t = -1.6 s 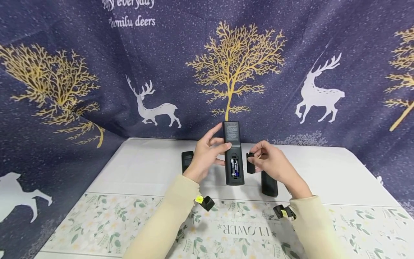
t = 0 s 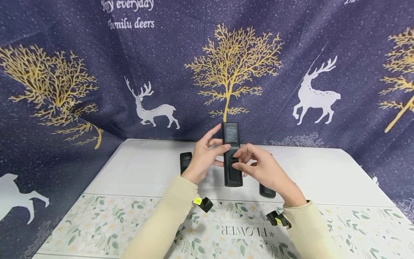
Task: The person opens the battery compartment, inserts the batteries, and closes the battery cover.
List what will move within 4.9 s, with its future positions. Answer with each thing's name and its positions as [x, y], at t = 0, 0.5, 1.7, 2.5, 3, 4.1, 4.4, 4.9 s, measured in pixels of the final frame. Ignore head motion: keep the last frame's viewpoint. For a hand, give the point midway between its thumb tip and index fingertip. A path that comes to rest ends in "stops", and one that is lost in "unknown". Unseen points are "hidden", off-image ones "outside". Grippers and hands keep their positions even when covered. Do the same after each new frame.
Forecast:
black remote with squared end: [232, 154] [234, 155] [236, 156] [231, 155] [231, 159] [232, 167] [231, 169] [231, 172]
black battery cover: [235, 168] [236, 168] [236, 169] [232, 167] [232, 171] [232, 178] [232, 180] [231, 182]
left hand: [224, 134] [225, 135] [227, 135] [224, 137] [224, 142] [224, 155] [224, 156] [224, 161]
right hand: [235, 163] [238, 163] [239, 146] [235, 152] [235, 156] [233, 166] [233, 169] [233, 173]

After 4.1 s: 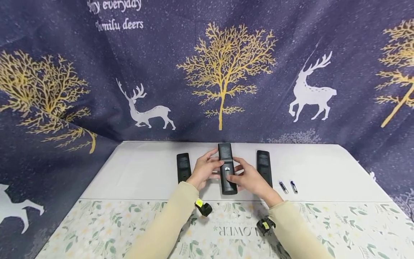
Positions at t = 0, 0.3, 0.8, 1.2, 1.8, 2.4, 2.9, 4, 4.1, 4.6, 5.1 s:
black remote with squared end: [227, 168] [226, 168] [225, 173] [225, 174] [227, 176] [222, 176] stops
left hand: [220, 155] [220, 156] [220, 161] [220, 163] [221, 164] [221, 164] [221, 164] [236, 154] [241, 152] [251, 151] [259, 157]
right hand: [229, 166] [229, 169] [230, 173] [229, 174] [229, 175] [228, 176] [228, 176] [247, 162] [249, 161] [261, 160] [267, 163]

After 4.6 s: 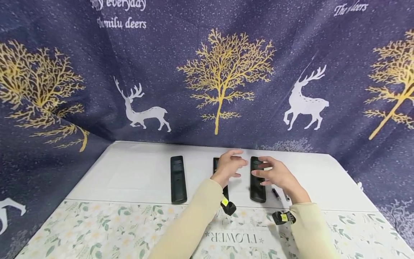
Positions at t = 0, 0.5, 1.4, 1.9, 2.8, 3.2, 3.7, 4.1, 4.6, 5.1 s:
black remote with rounded ends: [257, 179] [258, 179] [260, 180] [257, 177] [251, 165] [248, 163] [248, 162] [248, 163] [249, 164] [246, 161]
black battery cover with tab: [258, 187] [258, 187] [258, 188] [257, 186] [249, 176] [246, 175] stops
left hand: [247, 157] [254, 162] [254, 169] [253, 163] [243, 150] [240, 148] [241, 147] [241, 147] [242, 148] [238, 146]
right hand: [256, 165] [261, 169] [260, 173] [258, 170] [250, 170] stops

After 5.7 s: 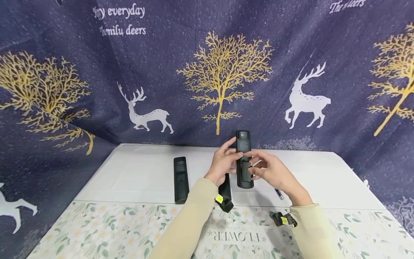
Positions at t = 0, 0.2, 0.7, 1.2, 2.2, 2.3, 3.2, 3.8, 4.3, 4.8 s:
black battery cover with tab: [246, 171] [247, 170] [253, 164] [258, 164] [256, 181] [256, 183] [260, 187] [261, 191] stops
right hand: [247, 163] [248, 163] [256, 158] [261, 158] [257, 175] [256, 178] [258, 182] [268, 180] [278, 186] [278, 192]

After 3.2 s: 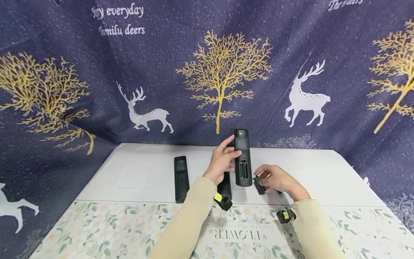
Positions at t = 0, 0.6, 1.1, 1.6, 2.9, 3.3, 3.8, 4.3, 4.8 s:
small blue and silver battery: [279, 191] [279, 191] [279, 191] [280, 192] [270, 173] [262, 171] [257, 171] [249, 172] [245, 171]
right hand: [258, 181] [268, 179] [278, 184] [278, 190] [270, 173] [261, 170] [255, 170] [248, 173] [247, 175]

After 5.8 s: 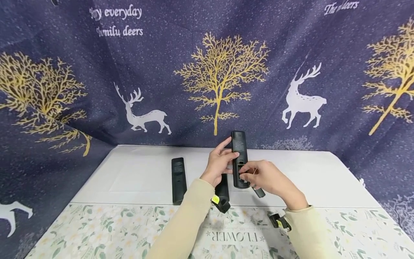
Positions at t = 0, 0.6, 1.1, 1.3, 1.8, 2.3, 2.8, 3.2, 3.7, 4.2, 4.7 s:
right hand: [240, 177] [243, 173] [245, 160] [246, 159] [248, 156] [249, 158] [258, 166] [265, 167] [271, 170] [283, 182] [285, 189]

